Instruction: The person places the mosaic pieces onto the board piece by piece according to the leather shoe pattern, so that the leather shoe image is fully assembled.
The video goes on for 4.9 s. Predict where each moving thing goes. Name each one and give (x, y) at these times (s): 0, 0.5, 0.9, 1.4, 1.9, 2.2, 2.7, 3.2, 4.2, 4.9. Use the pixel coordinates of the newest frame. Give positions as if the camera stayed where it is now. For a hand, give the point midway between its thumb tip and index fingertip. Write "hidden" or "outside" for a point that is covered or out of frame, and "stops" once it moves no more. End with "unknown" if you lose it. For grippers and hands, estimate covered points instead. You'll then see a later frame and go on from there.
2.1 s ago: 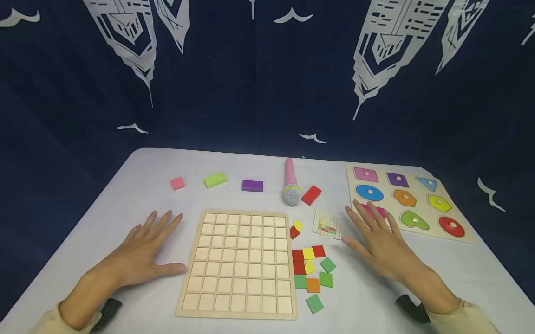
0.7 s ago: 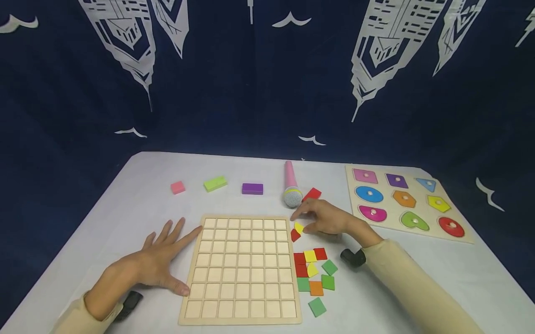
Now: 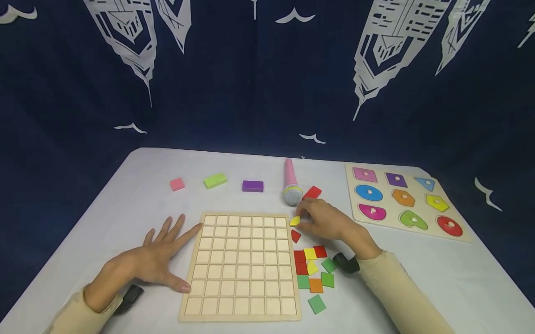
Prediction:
yellow cut-corner mosaic tile: (295, 221) (274, 225) (241, 239) (218, 256) stops
right hand: (303, 224) (282, 228) (249, 241) (229, 258) (223, 261) (223, 260) (228, 266) (253, 264) (316, 269) (316, 272)

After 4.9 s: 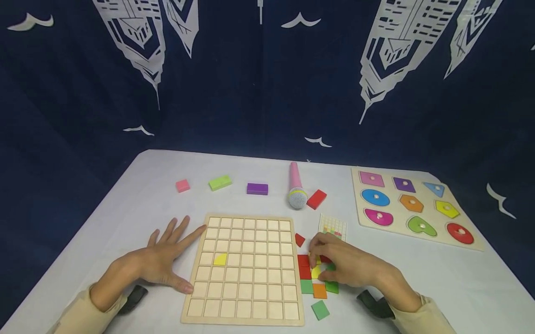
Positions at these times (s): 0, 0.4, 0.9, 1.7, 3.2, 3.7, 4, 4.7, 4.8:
yellow cut-corner mosaic tile: (316, 271) (323, 266) (317, 260) (308, 251) (246, 261) stops
right hand: (320, 276) (322, 274) (328, 270) (311, 257) (259, 273) (278, 274) (304, 259) (318, 257) (318, 257)

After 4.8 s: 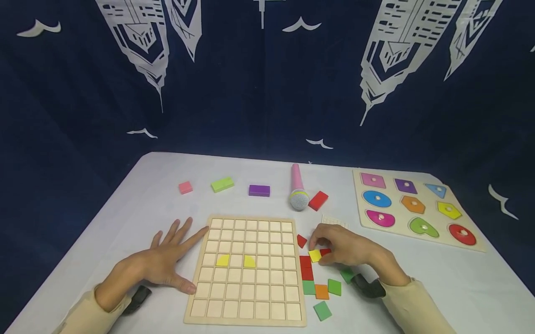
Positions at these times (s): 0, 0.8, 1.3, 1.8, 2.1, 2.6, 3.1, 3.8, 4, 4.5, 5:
yellow square mosaic tile: (315, 255) (312, 248) (280, 252) (249, 265) (239, 273) stops
right hand: (319, 258) (317, 252) (286, 256) (257, 270) (249, 276) (245, 282) (248, 287) (280, 281) (299, 272) (327, 281) (325, 292)

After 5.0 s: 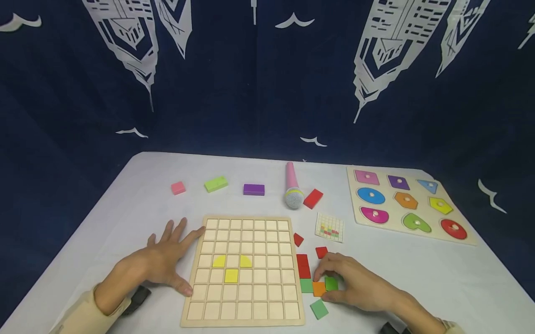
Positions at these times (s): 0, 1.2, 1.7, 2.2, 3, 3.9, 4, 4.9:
orange square mosaic tile: (319, 289) (243, 271) (217, 276) stops
green square mosaic tile: (307, 286) (307, 286) hidden hidden hidden (310, 289) (312, 287) (226, 284)
right hand: (321, 291) (250, 275) (224, 281) (231, 286) (296, 284) (316, 290) (317, 290) (237, 285)

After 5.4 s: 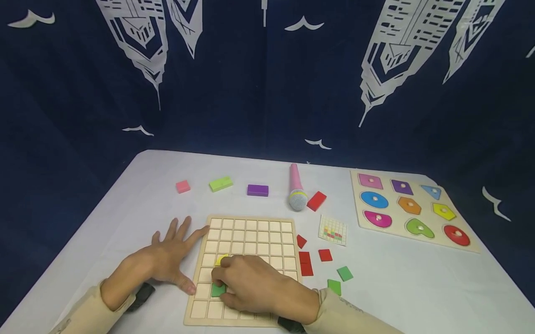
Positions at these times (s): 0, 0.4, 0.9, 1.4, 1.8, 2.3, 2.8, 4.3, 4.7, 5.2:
red square mosaic tile: (304, 258) (304, 258) (304, 258) (304, 258) (304, 258) (305, 257) (306, 258) (235, 286) (232, 292) (233, 292)
right hand: (228, 293) (231, 297) (233, 309) (265, 285) (305, 256) (313, 258) (314, 257) (243, 283) (243, 290) (249, 301)

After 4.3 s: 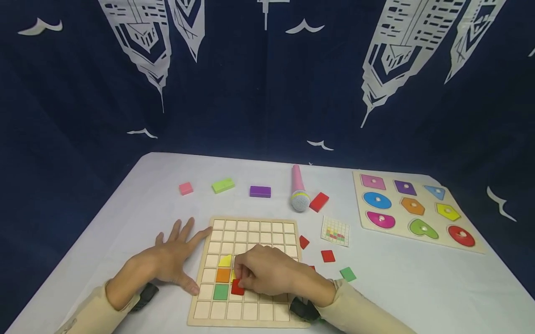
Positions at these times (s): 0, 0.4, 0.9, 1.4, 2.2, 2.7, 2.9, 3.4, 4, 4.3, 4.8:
red square mosaic tile: (312, 268) (312, 268) (312, 268) (312, 268) (312, 268) (309, 270) (310, 270) (293, 274) (257, 296) (251, 293) (250, 293)
right hand: (246, 283) (246, 291) (252, 301) (289, 280) (316, 271) (314, 272) (316, 273) (300, 279) (265, 298) (260, 298) (259, 301)

